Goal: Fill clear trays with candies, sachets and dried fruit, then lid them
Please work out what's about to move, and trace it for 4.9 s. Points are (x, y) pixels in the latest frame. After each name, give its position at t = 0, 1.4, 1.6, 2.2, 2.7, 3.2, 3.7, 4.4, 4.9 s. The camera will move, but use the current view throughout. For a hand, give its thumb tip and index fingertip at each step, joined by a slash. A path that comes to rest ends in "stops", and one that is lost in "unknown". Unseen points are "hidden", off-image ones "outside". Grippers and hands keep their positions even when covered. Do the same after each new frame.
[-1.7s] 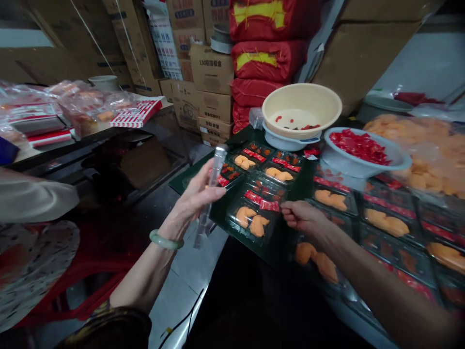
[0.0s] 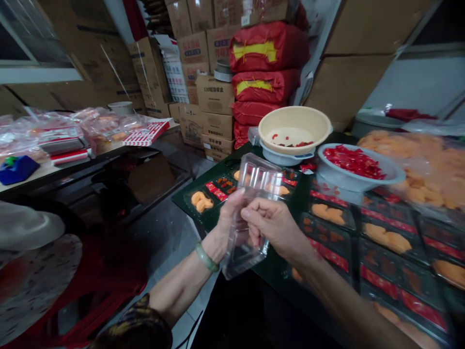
stack of clear plastic lids: (251, 215) (260, 219) (260, 217) (228, 189) (226, 185) (217, 185) (235, 198) (235, 198) (196, 184)
clear plastic lid: hidden hidden hidden (277, 181) (279, 184) (291, 187) (278, 181) stops
left hand: (237, 186)/(266, 197) (236, 185)/(266, 227) (261, 192)/(274, 216) (226, 172)/(236, 166) (223, 169)/(234, 162) (210, 165)/(224, 163) (215, 170)/(234, 201) (214, 172)/(237, 205) (197, 169)/(202, 160)
right hand: (244, 208)/(251, 222) (250, 207)/(256, 216) (252, 210)/(260, 217) (291, 174)/(296, 177) (292, 173)/(296, 169) (273, 182)/(278, 176) (219, 189)/(232, 195) (224, 187)/(234, 196) (240, 162)/(245, 168)

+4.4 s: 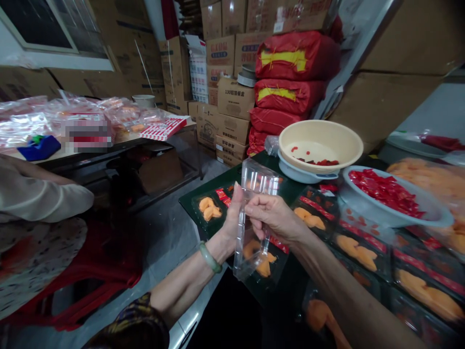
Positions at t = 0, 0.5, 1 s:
stack of clear plastic lids: (254, 219) (212, 194) (193, 190)
clear plastic lid: hidden (248, 180) (264, 184)
left hand: (234, 185)/(256, 228) (216, 179)/(221, 168) (194, 176)/(199, 167)
right hand: (245, 206)/(253, 216) (264, 178)/(268, 184) (275, 177)/(274, 179)

